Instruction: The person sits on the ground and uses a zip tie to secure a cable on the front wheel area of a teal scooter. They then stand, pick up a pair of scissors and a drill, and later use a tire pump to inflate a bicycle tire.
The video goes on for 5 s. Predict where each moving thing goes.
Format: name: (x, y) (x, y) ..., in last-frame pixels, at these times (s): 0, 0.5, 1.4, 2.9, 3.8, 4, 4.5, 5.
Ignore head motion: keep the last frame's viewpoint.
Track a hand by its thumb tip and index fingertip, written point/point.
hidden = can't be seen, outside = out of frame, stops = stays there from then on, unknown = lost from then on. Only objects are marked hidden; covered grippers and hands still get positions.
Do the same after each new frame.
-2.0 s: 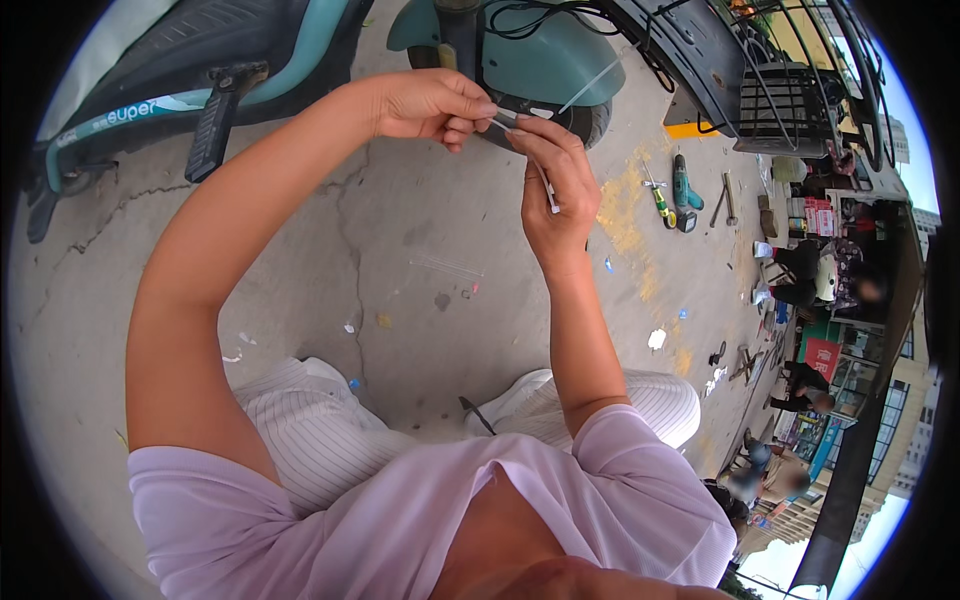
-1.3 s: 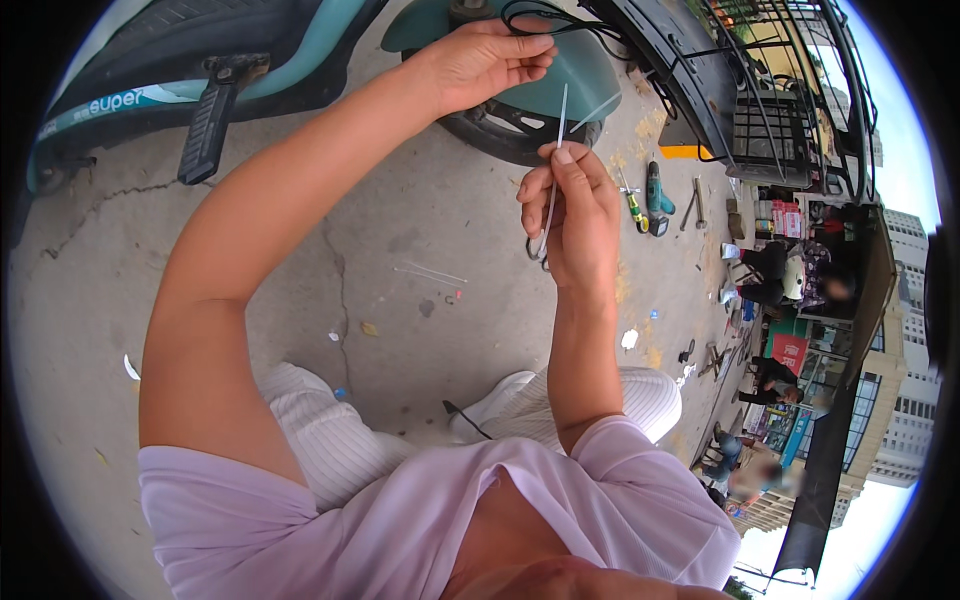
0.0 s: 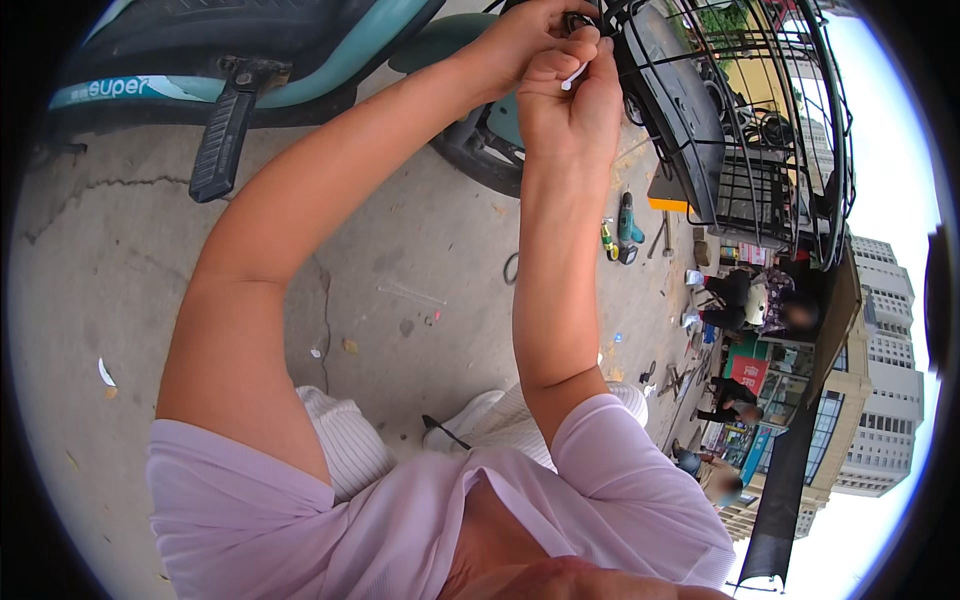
looped black cable: (582, 21) (598, 19) (599, 33) (582, 43) (579, 42) (587, 47) (593, 50) (582, 45)
left hand: (586, 40)/(597, 10) (586, 52)/(625, 11) (576, 61)/(605, 41) (570, 49)/(596, 48) (570, 43)/(588, 47) (574, 44)/(590, 45) (576, 41)/(591, 47) outside
right hand: (606, 39)/(592, 34) (618, 46)/(603, 47) (602, 67)/(577, 53) (599, 62)/(574, 70) (608, 62)/(581, 55) (605, 62)/(579, 55) (604, 62)/(577, 57) (606, 62)/(586, 56)

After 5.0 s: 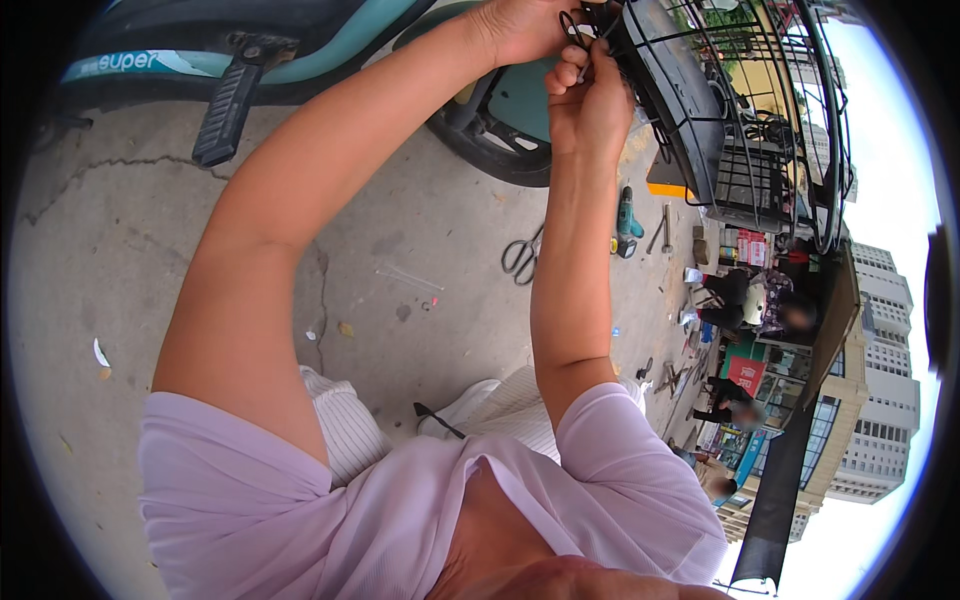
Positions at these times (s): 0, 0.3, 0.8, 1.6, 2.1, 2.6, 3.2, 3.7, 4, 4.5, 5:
white plastic zip tie: (591, 45) (595, 46) (594, 41) (594, 48) (588, 39) (587, 39) (572, 40) (561, 40) (554, 40) (568, 47) (566, 47)
looped black cable: (579, 26) (582, 28) (582, 25) (584, 28) (580, 30) (599, 47) hidden hidden hidden hidden hidden
left hand: outside outside/(639, 7) outside/(600, 7) (565, 24)/(583, 34) (570, 25)/(569, 35) (570, 41)/(574, 45) (580, 16)/(569, 28) (577, 19)/(562, 26) (567, 31)/(560, 33) (568, 23)/(572, 26) (571, 22)/(566, 27)
right hand: (604, 45)/(584, 39) (609, 47)/(584, 36) (606, 47)/(586, 36) (600, 52)/(588, 33) (595, 42)/(566, 41) (589, 42)/(571, 37) (577, 34)/(559, 28) (577, 39)/(567, 25) (576, 47)/(572, 42) stops

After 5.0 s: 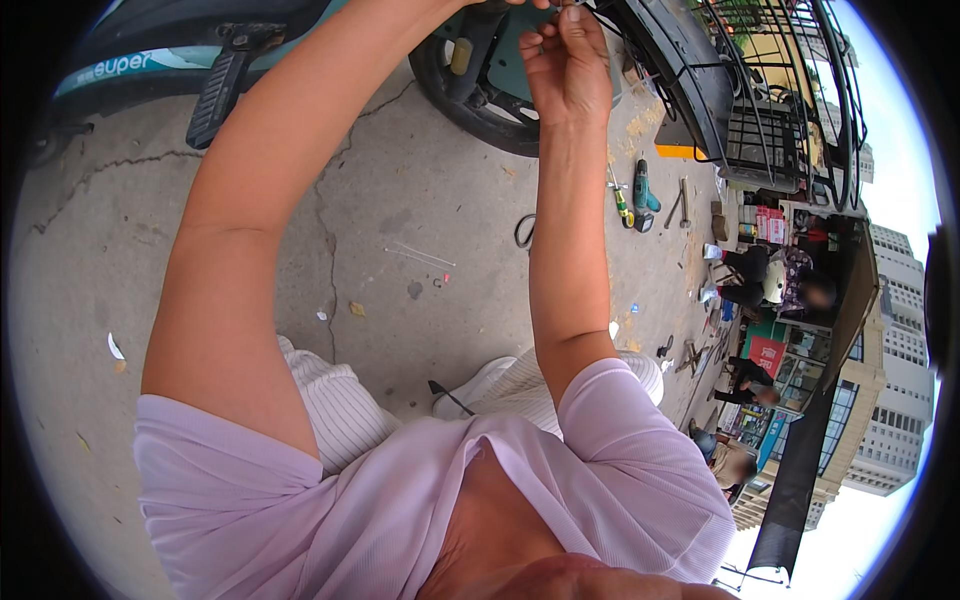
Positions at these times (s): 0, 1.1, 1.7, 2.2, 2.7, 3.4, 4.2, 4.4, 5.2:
white plastic zip tie: (558, 9) (554, 8) (542, 6) (530, 4) (538, 8) (548, 14) (555, 11) (546, 14) (516, 21)
left hand: outside outside outside outside outside outside (562, 6)/(562, 12) (562, 4)/(564, 4) outside
right hand: (572, 11)/(567, 2) (569, 7)/(571, 1) outside outside/(535, 6) (553, 7)/(538, 13) (539, 16)/(523, 24) (533, 24)/(536, 14) (527, 27)/(522, 37) outside

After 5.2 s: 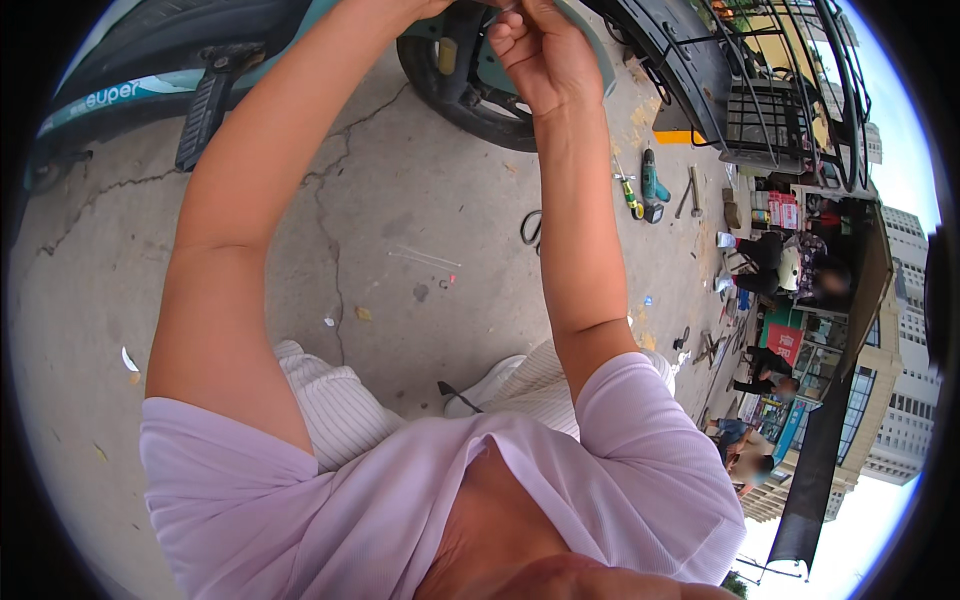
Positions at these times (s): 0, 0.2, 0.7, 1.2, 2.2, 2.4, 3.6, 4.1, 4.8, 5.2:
white plastic zip tie: (497, 16) (516, 8) hidden hidden hidden hidden hidden hidden hidden hidden
white plastic zip tie: (432, 256) (432, 256) (432, 256) (432, 256) (426, 242) (442, 220) (517, 138) (593, 160) (621, 81) (626, 59)
left hand: outside outside/(551, 1) outside outside/(546, 2) (457, 55)/(447, 73) (443, 121)/(433, 133) (532, 106)/(528, 127) (625, 17)/(626, 34) (627, 14)/(627, 7) (613, 20)/(626, 13)
right hand: outside (538, 6)/(518, 3) (528, 10)/outside (526, 5)/outside (426, 252)/(427, 246) (446, 206)/(441, 207) (537, 145)/(546, 146) (625, 127)/(607, 129) (645, 53)/(635, 54) (643, 28)/(638, 35)

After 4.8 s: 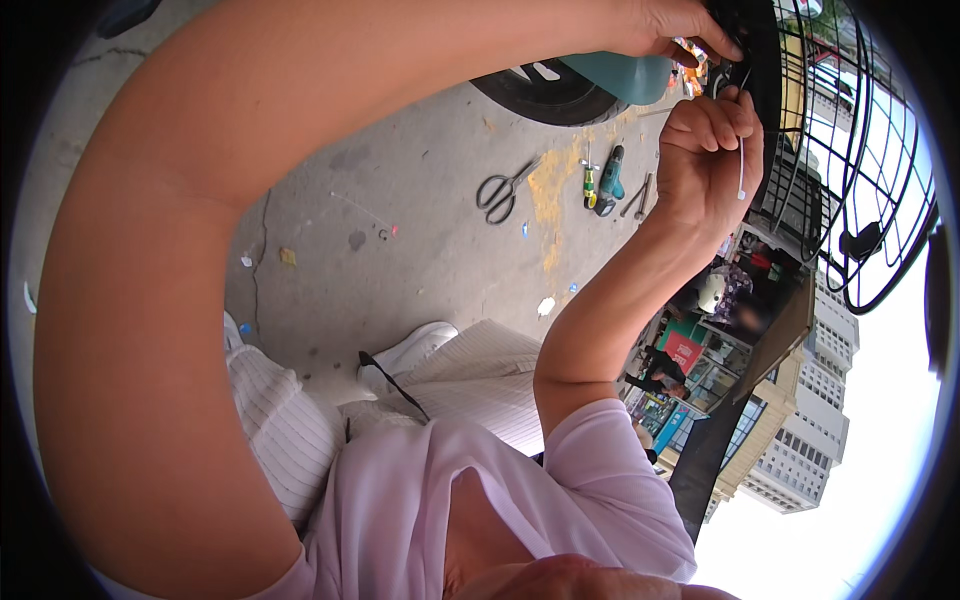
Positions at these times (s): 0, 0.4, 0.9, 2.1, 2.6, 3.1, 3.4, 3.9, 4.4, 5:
white plastic zip tie: (741, 127) (755, 112) (750, 117) hidden (766, 82) (775, 107) (788, 123) (819, 143) (799, 135) (793, 120)
looped black cable: (726, 45) (731, 38) (730, 47) hidden (757, 83) (809, 135) stops
left hand: (742, 54)/(744, 48) (722, 48)/(739, 51) (719, 43)/(739, 44) (715, 40)/(729, 44) (691, 26)/(681, 40) (655, 29)/(651, 33) (655, 28)/(655, 37) (682, 29)/(683, 32) (663, 20)/(659, 21) (663, 15)/(662, 19)
right hand: (750, 103)/(743, 98) (756, 79)/(754, 84) (754, 96)/(750, 79) (792, 135)/(742, 68) (705, 74)/(693, 48) (686, 48)/(670, 48) (680, 41)/(661, 42) (679, 39)/(661, 36) (694, 64)/(688, 58) (696, 66)/(694, 60)

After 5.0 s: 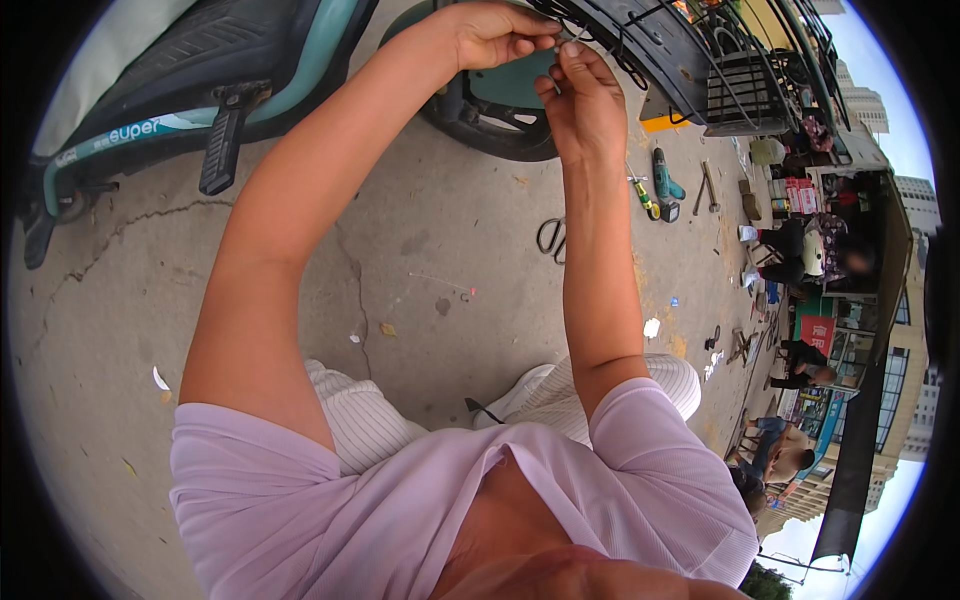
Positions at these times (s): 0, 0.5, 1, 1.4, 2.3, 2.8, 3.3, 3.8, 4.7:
white plastic zip tie: (570, 36) (561, 36) (556, 38) (558, 49) (542, 37) (535, 43) hidden hidden (558, 29)
left hand: (545, 25)/(548, 29) (549, 29)/(550, 33) (546, 31)/(544, 39) (547, 35)/(554, 39) (545, 11)/(540, 19) (562, 14)/(561, 21) (557, 8)/(557, 25) (548, 21)/(551, 28) (536, 34)/(532, 46)
right hand: (571, 49)/(567, 46) (566, 45)/(565, 43) (551, 45)/(531, 49) (547, 51)/(534, 67) (535, 48)/(519, 61) (528, 43)/(517, 45) (513, 30)/(498, 33) (512, 52)/(514, 51) (558, 33)/(551, 41)

